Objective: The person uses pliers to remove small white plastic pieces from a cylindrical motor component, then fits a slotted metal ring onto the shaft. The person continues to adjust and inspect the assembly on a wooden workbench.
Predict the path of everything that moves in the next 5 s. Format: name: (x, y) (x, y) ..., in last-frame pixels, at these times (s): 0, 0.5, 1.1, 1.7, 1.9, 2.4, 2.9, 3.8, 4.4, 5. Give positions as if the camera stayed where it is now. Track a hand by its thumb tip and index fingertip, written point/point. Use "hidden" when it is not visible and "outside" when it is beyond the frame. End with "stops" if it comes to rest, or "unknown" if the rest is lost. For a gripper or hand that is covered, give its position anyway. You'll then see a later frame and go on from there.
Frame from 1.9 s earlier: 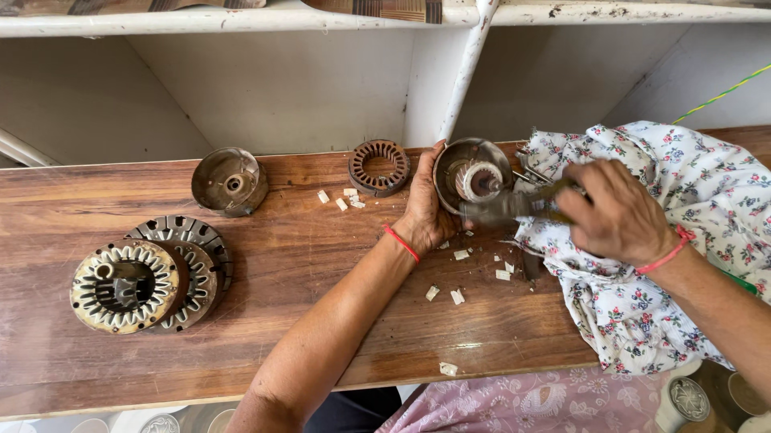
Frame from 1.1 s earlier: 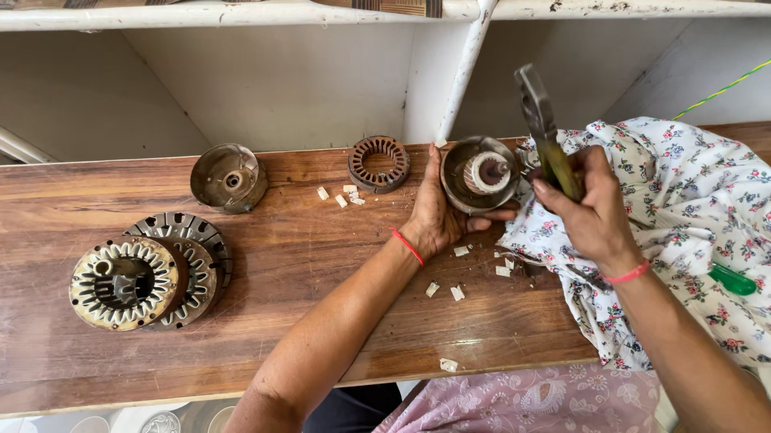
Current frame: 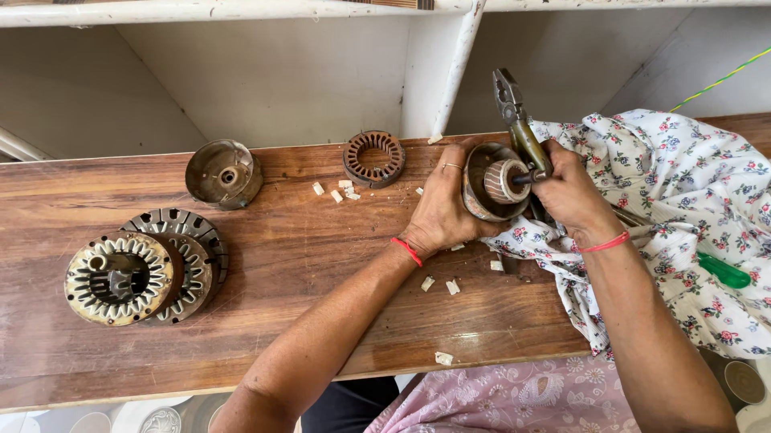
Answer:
metal pliers with olive handles: (522, 130) (534, 205) (534, 214) (583, 161) (585, 173) (594, 179) (611, 188) stops
cylindrical motor housing with rotor and shaft: (498, 182) (475, 169) (481, 180) (472, 170) (470, 168) (480, 169) (491, 173) (484, 172) (489, 172) (490, 169)
rusty slotted metal ring: (373, 159) (373, 159) (373, 159) (373, 159) (373, 159) (373, 159) (373, 159) (392, 141) (456, 163) (461, 155)
left hand: (511, 228)/(480, 135) (473, 215)/(475, 144) (476, 228)/(482, 151) (478, 218)/(468, 136) (478, 214)/(465, 137) (489, 214)/(470, 137) (472, 209)/(475, 126) (423, 157)/(369, 113) (460, 135)/(449, 115) (439, 130)/(457, 123)
right hand: (522, 177)/(518, 160) (591, 204)/(581, 168) (566, 197)/(567, 163) (621, 195)/(640, 171) (624, 212)/(643, 183) (527, 198)/(505, 108) (494, 230)/(480, 144) (479, 220)/(495, 138) (480, 213)/(498, 134) (471, 207)/(505, 127)

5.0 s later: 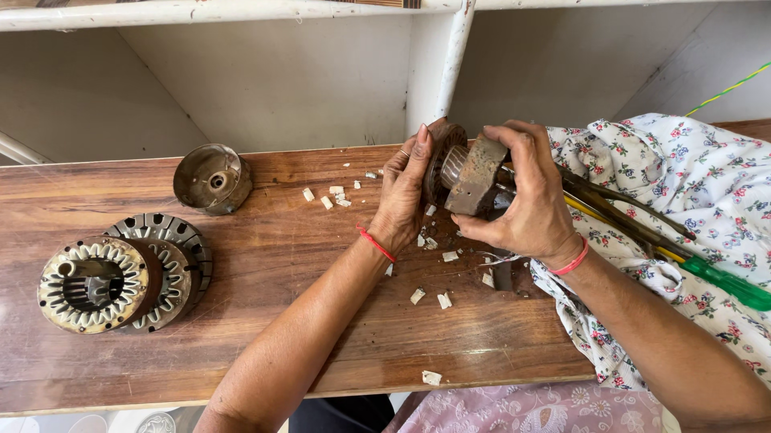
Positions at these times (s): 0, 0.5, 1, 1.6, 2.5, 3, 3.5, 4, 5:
cylindrical motor housing with rotor and shaft: (475, 176) (468, 183) (480, 192) (477, 172) (475, 179) (482, 183) stops
rusty slotted metal ring: (442, 161) (437, 162) (456, 165) (479, 161) (477, 166) (494, 173) stops
left hand: (423, 134)/(445, 127) (413, 131)/(447, 123) (478, 164)/(427, 116) (513, 197)/(438, 91) (490, 221)/(463, 141) (505, 228)/(475, 143) (497, 234)/(475, 150) (491, 234)/(478, 144) (489, 235)/(480, 151)
right hand: (456, 216)/(490, 131) (449, 226)/(480, 138) (448, 228)/(488, 131) (459, 216)/(488, 134) (485, 222)/(482, 141) (459, 214)/(492, 139) (462, 215)/(485, 149) (470, 225)/(482, 150) (492, 225)/(485, 144)

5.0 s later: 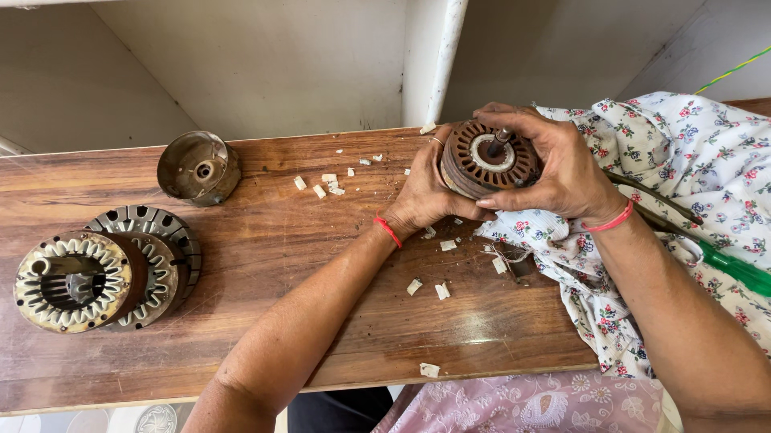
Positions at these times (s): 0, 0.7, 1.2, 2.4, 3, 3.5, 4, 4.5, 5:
rusty slotted metal ring: (490, 158) (502, 147) (499, 151) (488, 168) (484, 169) (484, 157) (485, 166) (483, 162) (488, 154)
left hand: (487, 220)/(478, 132) (477, 225)/(481, 134) (474, 219)/(480, 128) (464, 229)/(479, 138) (458, 227)/(476, 133) (480, 225)/(474, 113) (496, 229)/(477, 114) (475, 225)/(465, 90) (496, 224)/(464, 117)
right hand: (490, 210)/(483, 124) (507, 184)/(503, 104) (499, 202)/(504, 100) (486, 224)/(487, 110) (476, 226)/(490, 107) (486, 184)/(480, 129) (492, 163)/(482, 143) (495, 225)/(479, 115) (473, 212)/(479, 114)

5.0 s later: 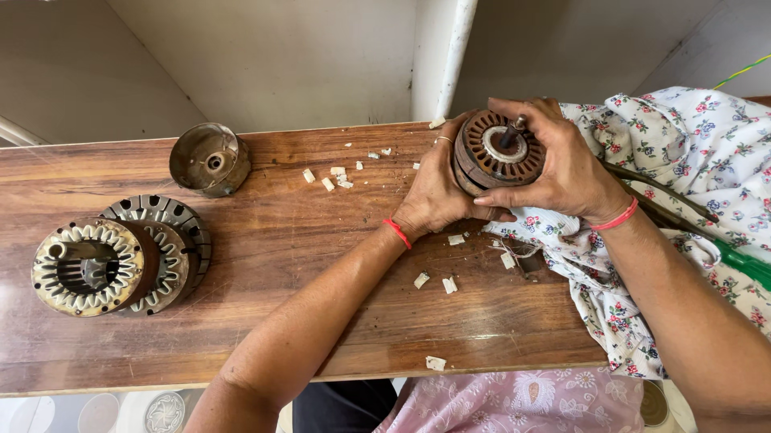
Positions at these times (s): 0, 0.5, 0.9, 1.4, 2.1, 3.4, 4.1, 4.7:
cylindrical motor housing with rotor and shaft: (487, 165) (487, 167) (488, 167) (491, 170) (477, 165) (493, 172) (488, 177) (479, 144)
rusty slotted metal ring: (500, 149) (495, 155) (496, 154) (499, 152) (479, 154) (496, 161) (492, 164) (496, 157)
left hand: (507, 220)/(476, 113) (499, 221)/(477, 106) (501, 220)/(485, 108) (504, 218)/(480, 110) (476, 215)/(465, 115) (496, 172)/(480, 115) (460, 159)/(481, 159) (478, 191)/(465, 123)
right hand: (485, 207)/(491, 108) (484, 215)/(483, 115) (479, 215)/(487, 116) (495, 218)/(504, 88) (477, 209)/(493, 116) (480, 221)/(502, 119) (477, 225)/(501, 114) (485, 210)/(509, 95)

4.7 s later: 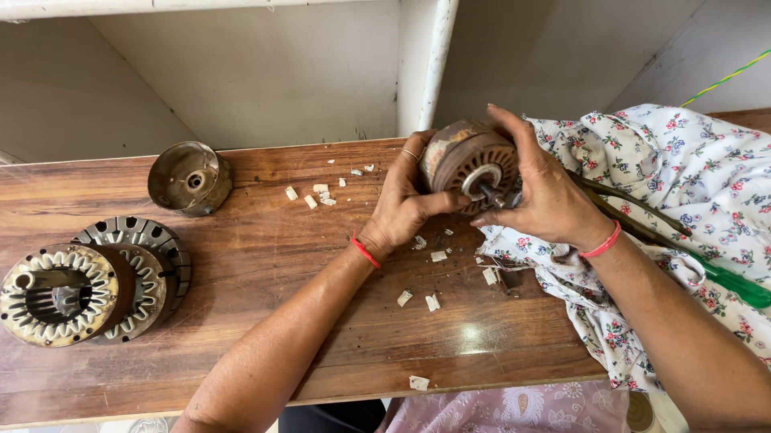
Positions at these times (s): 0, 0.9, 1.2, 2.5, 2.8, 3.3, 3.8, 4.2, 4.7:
cylindrical motor housing with rotor and shaft: (464, 158) (470, 160) (469, 156) (457, 156) (465, 163) (451, 161) (442, 157) stops
rusty slotted metal ring: (481, 171) (472, 183) (471, 177) (475, 171) (479, 173) (472, 166) (462, 164) (463, 155) (460, 164)
left hand: (463, 205)/(449, 135) (480, 203)/(452, 132) (481, 189)/(448, 130) (474, 159)/(434, 142) (467, 147)/(422, 119) (451, 158)/(426, 107) (441, 160)/(421, 111) (446, 162)/(415, 108) (438, 155)/(438, 126)
right hand: (471, 223)/(493, 109) (482, 201)/(484, 134) (525, 123)/(489, 135) (511, 128)/(494, 116) (456, 227)/(482, 98) (452, 209)/(481, 115) (436, 209)/(471, 128) (446, 186)/(476, 117) (436, 211)/(461, 118)

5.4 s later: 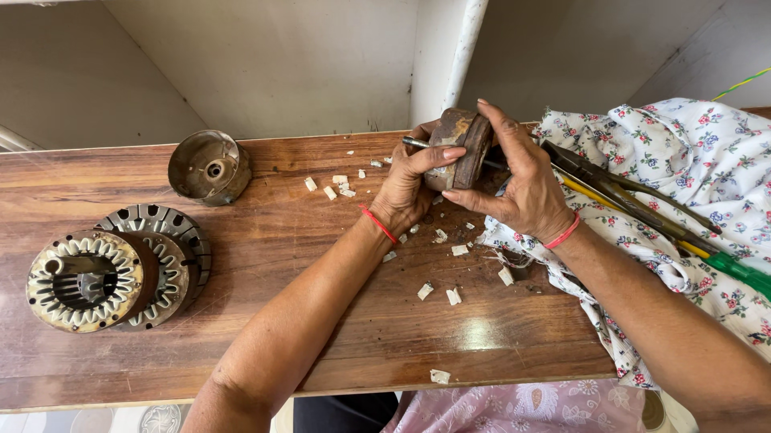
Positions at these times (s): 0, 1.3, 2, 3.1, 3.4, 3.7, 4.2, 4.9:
left hand: (454, 150)/(449, 123) (453, 135)/(459, 132) (444, 129)/(457, 125) (461, 142)/(465, 133) (466, 154)/(457, 122) (444, 132)/(458, 119) (450, 124)/(474, 130) (477, 186)/(458, 114)
right hand: (450, 202)/(482, 106) (451, 188)/(485, 110) (441, 204)/(478, 110) (447, 203)/(492, 110) (452, 199)/(485, 115) (450, 203)/(489, 111) (453, 205)/(479, 112) (449, 208)/(507, 89)

